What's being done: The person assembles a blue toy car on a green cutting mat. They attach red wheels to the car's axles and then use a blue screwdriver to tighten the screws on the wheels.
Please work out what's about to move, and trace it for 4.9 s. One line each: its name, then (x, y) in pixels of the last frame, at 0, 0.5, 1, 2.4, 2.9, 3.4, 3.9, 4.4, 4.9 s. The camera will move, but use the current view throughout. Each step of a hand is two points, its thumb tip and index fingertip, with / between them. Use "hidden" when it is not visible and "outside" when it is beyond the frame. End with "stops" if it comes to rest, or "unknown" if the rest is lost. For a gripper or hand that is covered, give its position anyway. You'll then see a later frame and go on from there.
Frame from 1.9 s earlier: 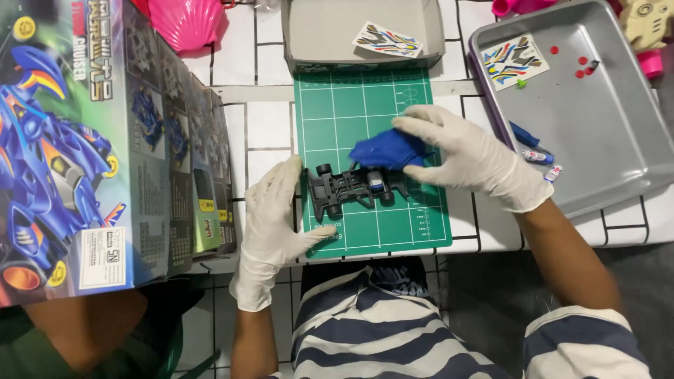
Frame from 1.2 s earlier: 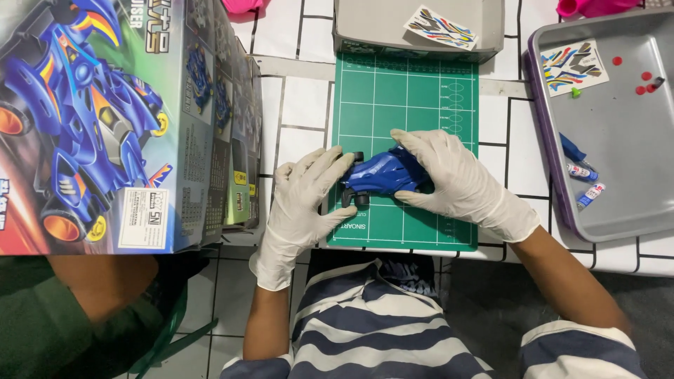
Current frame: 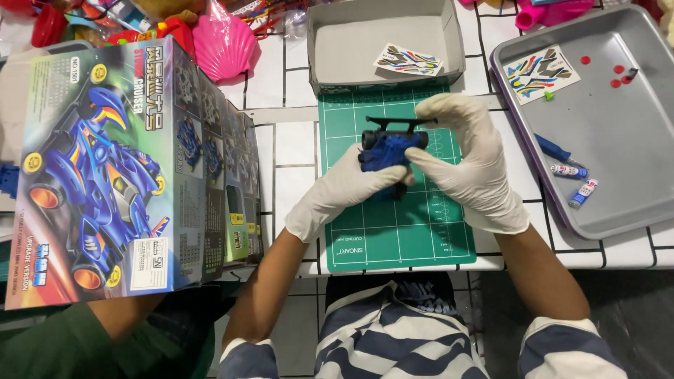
black toy car chassis: (392, 153) (377, 157) (380, 169) (379, 173) (368, 177) (373, 183) (372, 189) (373, 189) (371, 183)
blue car body shell: (386, 157) (387, 161) (390, 175) (390, 179) (380, 181) (387, 186) stops
left hand: (420, 173)/(418, 162) (393, 164)/(389, 147) (411, 170)/(389, 137) (405, 190)/(385, 144) (391, 178)/(389, 136) (391, 188)/(386, 153) (391, 162)/(380, 174) (400, 207)/(398, 160) (402, 190)/(385, 149)
right hand: (401, 151)/(433, 107) (379, 169)/(405, 135) (370, 192)/(400, 147) (371, 201)/(400, 155) (381, 175)/(383, 157) (386, 178)/(379, 164) (381, 190)/(380, 167) (380, 185)/(380, 166) (384, 182)/(375, 162)

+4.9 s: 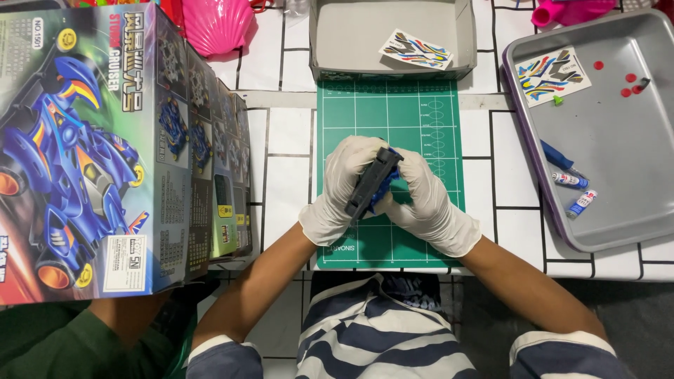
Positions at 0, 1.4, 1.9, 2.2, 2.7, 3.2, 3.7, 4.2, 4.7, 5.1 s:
black toy car chassis: (372, 183) (374, 168) (379, 167) (381, 169) (381, 168) (376, 164) (378, 168) (363, 161) (379, 191) (379, 190)
blue car body shell: (384, 187) (384, 171) (390, 171) (392, 173) (391, 174) (385, 174) (384, 182) (372, 170) (391, 194) (391, 194)
small black body clip: (643, 82) hidden hidden (656, 50) (457, 151) (390, 176) hidden hidden hidden hidden
left hand: (404, 192)/(389, 147) (398, 179)/(386, 143) (393, 167)/(385, 139) (399, 171)/(387, 139) (397, 171)/(390, 139) (394, 167)/(384, 136) (392, 170)/(387, 132) (384, 179)/(378, 132) (398, 191)/(385, 163) (396, 188)/(385, 160)
right hand: (386, 184)/(378, 161) (632, 98)/(625, 95) (653, 83)/(640, 83) (659, 61)/(654, 44) (461, 150)/(452, 126) (395, 168)/(389, 171) (403, 178)/(390, 173) (399, 169)/(430, 92) (394, 211)/(383, 113) (395, 211)/(375, 125)

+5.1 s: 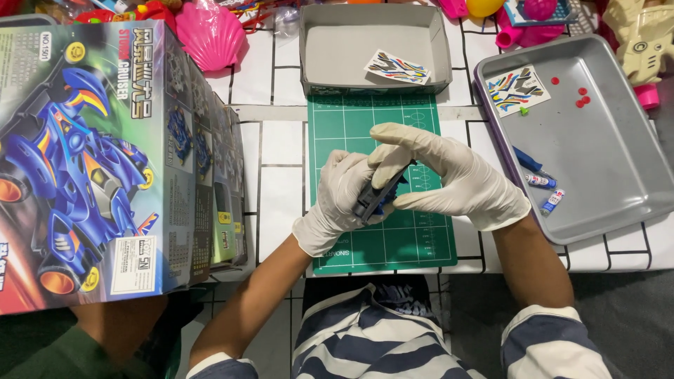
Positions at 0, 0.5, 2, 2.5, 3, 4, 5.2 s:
black toy car chassis: (376, 193) (369, 190) (367, 183) (369, 185) (369, 184) (364, 161) (368, 161)
blue car body shell: (388, 196) (381, 195) (374, 198) (375, 202) (377, 196) (363, 158) (370, 160)
left hand: (390, 193)/(379, 166) (393, 201)/(379, 165) (382, 186)/(375, 156) (380, 186)/(379, 157) (392, 197)/(376, 154) (347, 130)/(359, 133) (382, 148)/(369, 134)
right hand: (395, 208)/(374, 132) (373, 206)/(380, 154) (378, 195)/(387, 172) (374, 183)/(386, 176) (377, 187)/(388, 174) (596, 104)/(585, 100) (583, 103)/(579, 99)

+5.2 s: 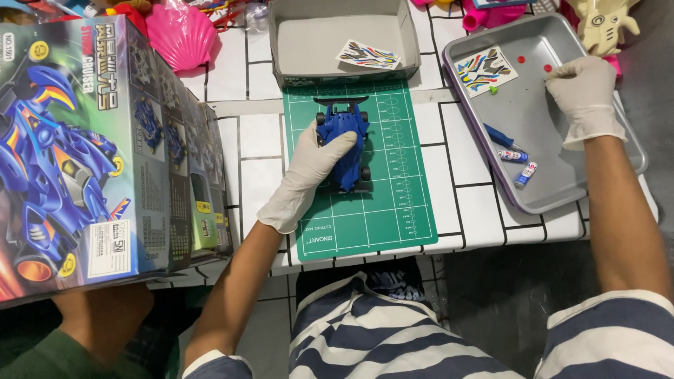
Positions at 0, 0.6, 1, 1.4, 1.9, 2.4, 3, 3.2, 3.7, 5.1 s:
black toy car chassis: (343, 147) (346, 149) (348, 151) (355, 160) (343, 149) (351, 156) (353, 157) (352, 157) (350, 160) (340, 124)
blue car body shell: (345, 146) (347, 148) (349, 152) (356, 161) (344, 150) (352, 157) (354, 159) (353, 159) (351, 162) (341, 121)
small red roller wheel: hidden hidden (509, 71) (399, 127) (368, 125) (387, 112) (389, 110) (386, 114) (383, 116) (345, 71)
left hand: (354, 133)/(344, 122) (358, 138)/(346, 122) (353, 135)/(348, 126) (374, 149)/(361, 135) (355, 130)/(344, 121) (368, 143)/(357, 128) (366, 145)/(356, 132) (366, 146)/(357, 132) (364, 144)/(354, 132) (333, 115)/(331, 102)
right hand: (551, 81)/(547, 76) (558, 83)/(548, 77) (506, 74)/(504, 54) (399, 124)/(393, 120) (365, 132)/(368, 120) (384, 111)/(384, 100) (388, 111)/(385, 98) (385, 113)/(384, 99) (381, 117)/(381, 104) (586, 57)/(572, 60)

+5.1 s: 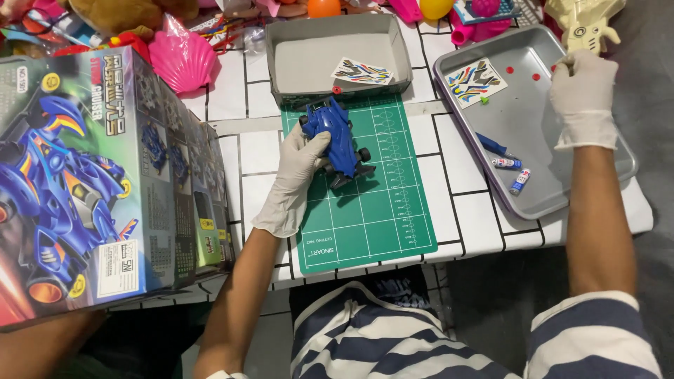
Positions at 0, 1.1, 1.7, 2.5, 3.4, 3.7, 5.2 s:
right hand: (567, 69)/(554, 72) (373, 169)/(369, 155) (373, 171)/(370, 156) (375, 176)/(369, 164) (375, 170)/(369, 161) (372, 171)/(366, 163) (368, 175)/(364, 168)

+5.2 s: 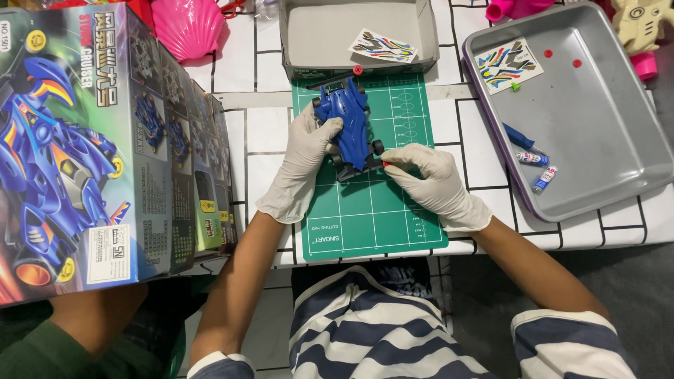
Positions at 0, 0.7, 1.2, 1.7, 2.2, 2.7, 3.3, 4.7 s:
black toy car chassis: (347, 127) (348, 129) (352, 131) (351, 123) (346, 120) (348, 122) (345, 120) (362, 135)
blue car body shell: (348, 125) (351, 127) (353, 127) (354, 120) (347, 118) (350, 118) (347, 117) (363, 130)
small red roller wheel: (357, 69) (363, 72) (371, 76) (359, 61) (320, 65) (316, 73) (309, 74) (383, 78)
small red roller wheel: (385, 163) (388, 165) (382, 171) (392, 153) (396, 125) (399, 120) (395, 117) (391, 175)
small red roller wheel: (576, 63) (576, 63) (586, 50) (595, 38) (603, 28) (413, 143) (381, 162) (339, 180)
left hand: (344, 116)/(339, 99) (345, 119)/(342, 103) (346, 116)/(347, 107) (347, 117)/(343, 102) (342, 115)/(339, 101) (354, 114)/(340, 99) (354, 109)/(341, 98) (358, 118)/(355, 117)
right hand: (384, 162)/(381, 154) (380, 173)/(382, 154) (569, 56)/(562, 47) (579, 58)/(576, 57) (613, 28)/(598, 29) (407, 147)/(406, 127) (378, 162)/(375, 151) (557, 61)/(550, 52)

